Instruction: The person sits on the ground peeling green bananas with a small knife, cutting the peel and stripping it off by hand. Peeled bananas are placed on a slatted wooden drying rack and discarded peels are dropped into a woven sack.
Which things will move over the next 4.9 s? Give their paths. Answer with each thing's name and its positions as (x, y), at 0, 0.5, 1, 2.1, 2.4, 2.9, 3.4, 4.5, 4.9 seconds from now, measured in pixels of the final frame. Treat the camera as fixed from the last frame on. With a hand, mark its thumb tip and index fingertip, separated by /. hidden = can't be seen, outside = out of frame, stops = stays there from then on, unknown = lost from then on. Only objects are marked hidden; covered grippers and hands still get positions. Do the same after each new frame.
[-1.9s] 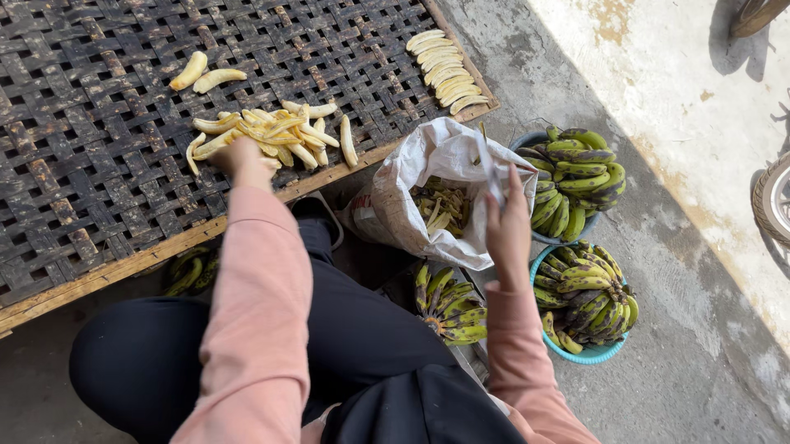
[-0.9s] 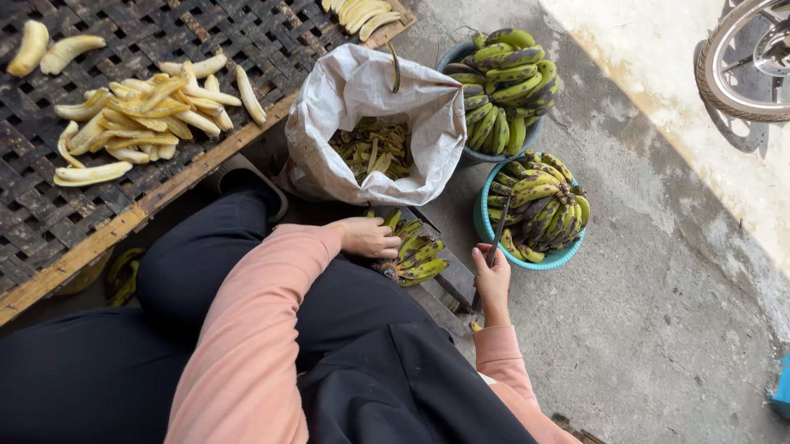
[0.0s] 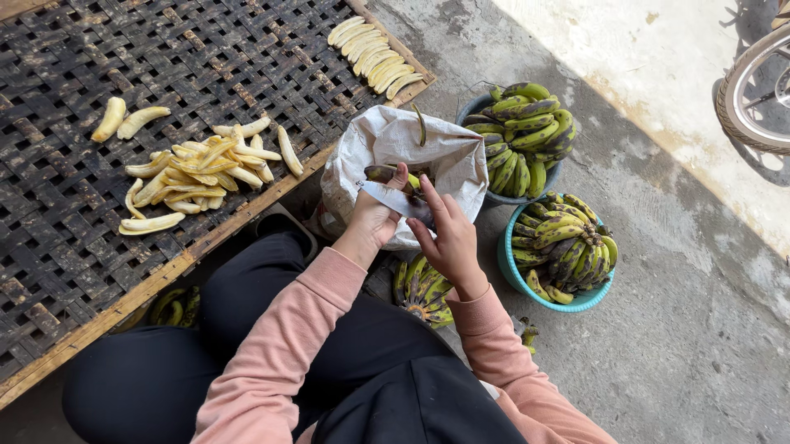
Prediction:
kitchen knife: (395, 201) (386, 190) (390, 188) (436, 159) (412, 150) (418, 154) (448, 140) (353, 191) (343, 186)
small banana: (395, 176) (372, 172) (375, 173) (383, 169) (395, 161) (398, 165) (402, 174) (332, 159) (323, 158)
left hand: (401, 167)/(404, 169) (382, 166)/(376, 162) (388, 169)/(381, 164) (392, 164)/(401, 160) (388, 164)/(401, 158) (397, 156)/(391, 151) (383, 150)/(405, 155) (305, 137)/(326, 123) (295, 138)/(315, 128)
right hand: (408, 221)/(424, 177) (395, 211)/(409, 172) (398, 208)/(413, 175) (429, 170)/(430, 157) (406, 166)/(405, 163) (413, 161)/(412, 164) (428, 157)/(417, 161) (377, 210)/(370, 176) (368, 208)/(354, 176)

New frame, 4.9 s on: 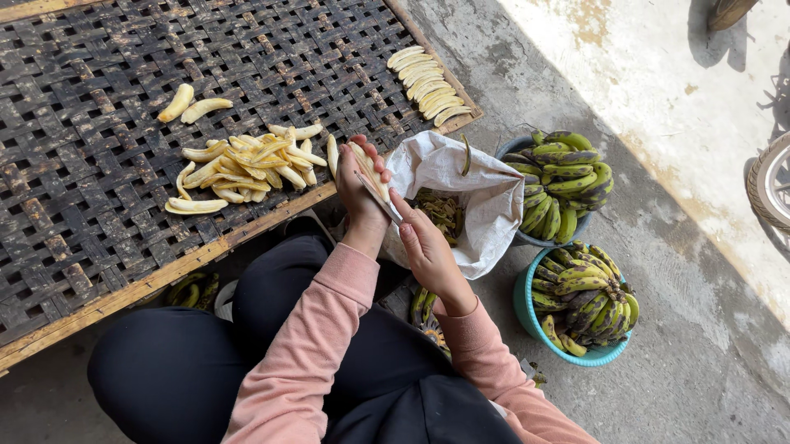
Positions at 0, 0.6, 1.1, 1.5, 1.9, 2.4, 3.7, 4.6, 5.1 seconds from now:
kitchen knife: (381, 200) (376, 167) (418, 151) (528, 218) (568, 253) (549, 249) (465, 188) (464, 169) (481, 161)
small banana: (368, 170) (388, 187) (297, 179) (201, 184) stops
small banana: hidden hidden hidden hidden hidden hidden (462, 202) (434, 167) (438, 182)
left hand: (342, 147)/(362, 141) (372, 158)/(392, 156) (298, 158)/(292, 156) (314, 142)/(285, 134) (438, 313)/(421, 294) (425, 314)/(446, 287) (450, 206)/(462, 183) (436, 173)/(435, 151) (418, 169)/(429, 168)
right hand: (402, 226)/(394, 192) (401, 204)/(396, 173) (429, 182)/(449, 143) (526, 244)/(550, 224) (560, 278)/(581, 265) (542, 276)/(562, 262) (465, 214)/(473, 194) (449, 187)/(455, 170) (462, 179)/(451, 191)

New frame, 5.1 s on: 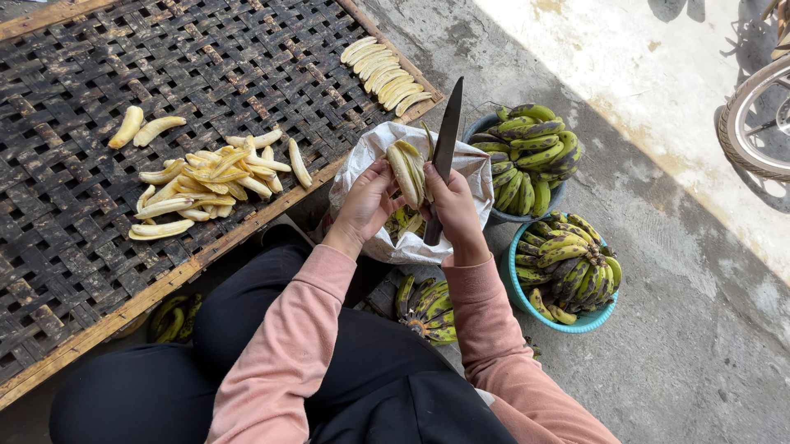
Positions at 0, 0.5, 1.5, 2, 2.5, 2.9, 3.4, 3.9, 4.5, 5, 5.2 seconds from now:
kitchen knife: (446, 146) (449, 151) (448, 152) (491, 159) (474, 153) (450, 157) (383, 217) (356, 201) (343, 158) (378, 169) (433, 190)
small banana: (407, 173) (416, 175) (411, 174) (382, 157) (390, 159) (406, 191) (357, 184) (335, 172) (360, 182) (315, 187) (184, 187)
left hand: (385, 163)/(397, 160) (406, 165)/(407, 163) (415, 172)/(415, 159) (386, 160)/(381, 141) (395, 160)/(392, 144) (401, 175)/(415, 177) (324, 151)/(343, 146) (304, 142)/(332, 138) (348, 148)/(369, 146) (327, 169)/(326, 160) (211, 179)/(195, 183)
right hand: (430, 166)/(421, 180) (432, 170)/(422, 181) (431, 169)/(422, 181) (467, 165)/(457, 174) (441, 170)/(440, 170) (428, 180)/(428, 162) (394, 208)/(389, 177) (375, 218)/(363, 187) (377, 200)/(371, 167) (392, 194)/(404, 150) (439, 212)/(457, 174)

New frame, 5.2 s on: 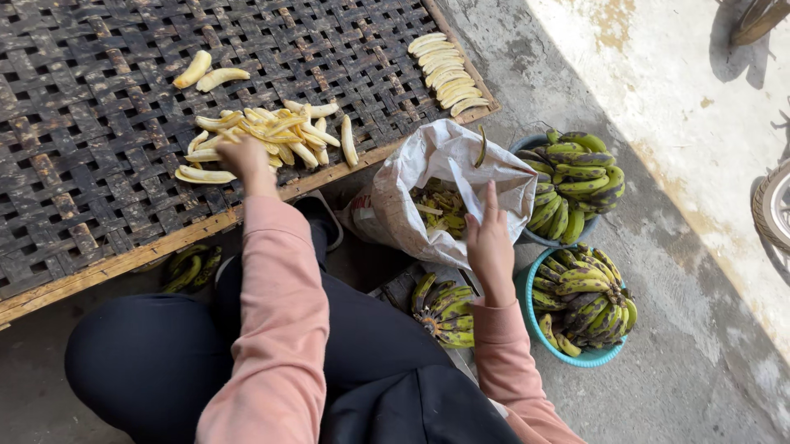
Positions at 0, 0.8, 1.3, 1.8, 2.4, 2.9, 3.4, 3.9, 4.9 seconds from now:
kitchen knife: (469, 195) (567, 270) (562, 256) (477, 188) (483, 168) (479, 198) (479, 169) (559, 157) (501, 157)
small banana: (230, 139) (255, 181) stops
small banana: hidden hidden (476, 313) (481, 189) (471, 184) (432, 128) (444, 150) (459, 159) (454, 179)
left hand: (253, 138)/(237, 139) (439, 323)/(469, 302) (468, 317)/(483, 307) (477, 196)/(485, 171) (471, 184)/(476, 158) (430, 131)/(429, 105) (442, 152)/(444, 142) (450, 152)/(464, 146) (458, 173)/(466, 169)
right hand: (469, 218)/(496, 184) (562, 292)/(596, 278) (553, 284)/(585, 269) (481, 223)/(508, 190) (483, 186)/(492, 175) (496, 187)/(471, 195) (449, 180)/(466, 161) (521, 166)/(517, 165) (471, 174)/(472, 173)

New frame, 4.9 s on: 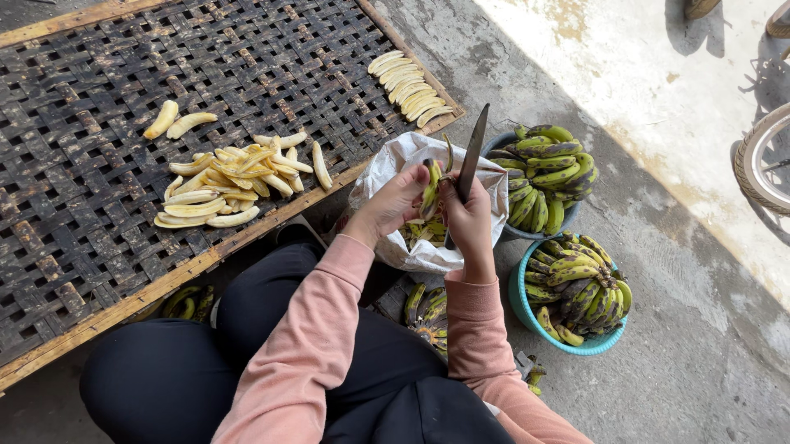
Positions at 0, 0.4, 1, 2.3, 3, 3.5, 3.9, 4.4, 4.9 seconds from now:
kitchen knife: (470, 160) (536, 187) (464, 162) (489, 159) (513, 160) (495, 138) (487, 134) (464, 160) (462, 157)
small banana: (430, 187) (415, 181) (429, 182) (418, 169) (409, 158) (437, 188) (432, 176) (418, 163) (410, 153)
left hand: (432, 182)/(441, 176) (420, 185)/(424, 169) (425, 170)/(425, 157) (414, 159)/(439, 148) (408, 151)/(418, 145) (437, 184)/(444, 176) (431, 169)/(437, 161) (414, 154)/(415, 142) (409, 147)/(401, 135)
right hand: (444, 181)/(445, 180) (506, 175)/(502, 174) (440, 183)/(440, 179) (458, 186)/(465, 174) (471, 175)/(476, 171) (459, 157)/(463, 157) (463, 162)/(468, 166) (441, 186)/(443, 169) (443, 186)/(445, 172)

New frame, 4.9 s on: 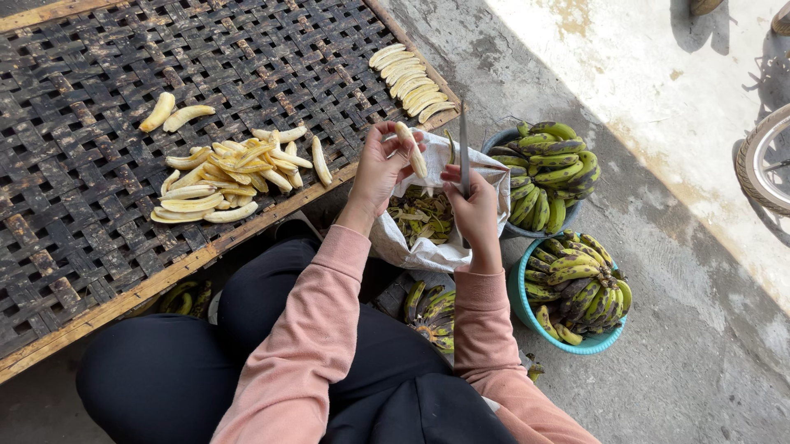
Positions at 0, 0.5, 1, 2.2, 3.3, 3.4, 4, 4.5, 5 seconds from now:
kitchen knife: (464, 154) (484, 126) (450, 180) (513, 172) (390, 164) (390, 165) (358, 150) (525, 207) (581, 282)
small banana: (411, 149) (422, 174) (372, 151) (397, 177) (400, 177) (402, 181) (375, 171) (209, 144) (181, 123)
left hand: (410, 143)/(403, 131) (427, 165)/(419, 155) (367, 125)/(376, 120) (379, 142)/(396, 144) (378, 146)/(396, 145) (387, 151)/(401, 148) (378, 150)/(385, 149) (228, 125)/(172, 149) (451, 314)/(449, 295)
right hand: (444, 183)/(446, 168) (454, 151)/(458, 154) (454, 205)/(453, 193) (517, 198)/(521, 177) (413, 208)/(410, 176) (414, 205)/(411, 174) (393, 188)/(392, 148) (525, 233)/(556, 201) (574, 310)/(610, 292)

